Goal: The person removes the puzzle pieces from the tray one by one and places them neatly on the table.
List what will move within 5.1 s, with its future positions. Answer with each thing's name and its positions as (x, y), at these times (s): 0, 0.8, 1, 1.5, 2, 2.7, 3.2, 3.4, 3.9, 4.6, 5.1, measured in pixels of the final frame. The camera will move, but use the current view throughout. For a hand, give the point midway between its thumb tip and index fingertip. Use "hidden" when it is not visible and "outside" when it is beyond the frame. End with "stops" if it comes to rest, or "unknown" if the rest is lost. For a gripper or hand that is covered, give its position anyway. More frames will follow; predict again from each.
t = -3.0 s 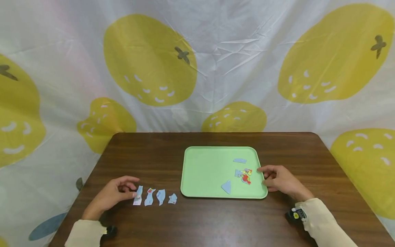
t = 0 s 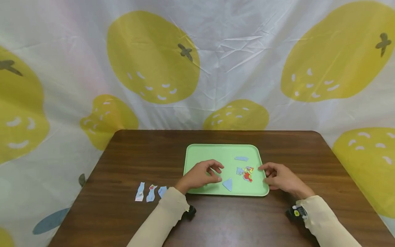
triangular light blue puzzle piece: (228, 185) (228, 185) (229, 184) (227, 185) (227, 180) (221, 175) (210, 173) (207, 173) (196, 173) (174, 175) (158, 175)
left hand: (223, 171) (232, 178) (232, 179) (231, 175) (231, 179) (221, 172) (211, 169) (209, 169) (198, 168) (178, 169) (162, 170)

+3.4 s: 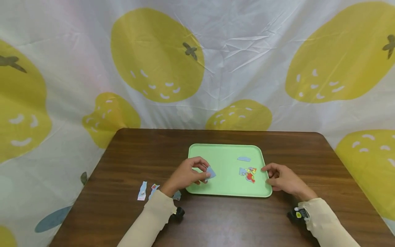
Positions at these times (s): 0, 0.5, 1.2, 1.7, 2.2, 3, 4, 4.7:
triangular light blue puzzle piece: (210, 173) (199, 173) (177, 175) (161, 175) (146, 183) (133, 190) stops
left hand: (212, 169) (201, 168) (181, 169) (164, 169) (151, 176) (140, 184) (144, 177) (159, 168)

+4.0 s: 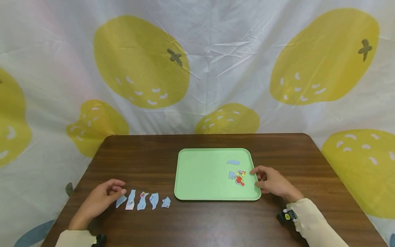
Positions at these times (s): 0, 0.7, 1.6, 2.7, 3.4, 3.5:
left hand: (133, 184) (148, 175) (185, 165) (230, 168) (233, 170) (233, 170)

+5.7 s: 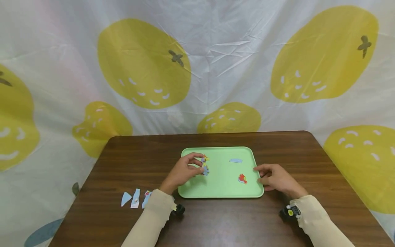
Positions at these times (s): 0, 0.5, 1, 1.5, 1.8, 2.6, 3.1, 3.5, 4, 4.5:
blue puzzle piece with yellow cartoon print: (204, 165) (193, 167) (182, 168) (167, 170) (157, 173) (128, 181) (118, 190) (115, 197) stops
left hand: (207, 161) (195, 163) (185, 163) (171, 164) (162, 166) (135, 173) (126, 182) (123, 189) (124, 188) (124, 182)

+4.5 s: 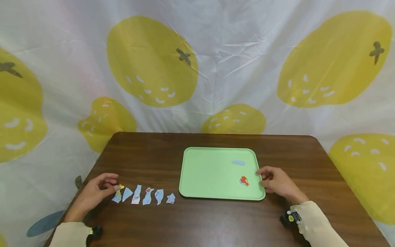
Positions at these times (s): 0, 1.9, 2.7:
left hand: (126, 178) (176, 158) unknown

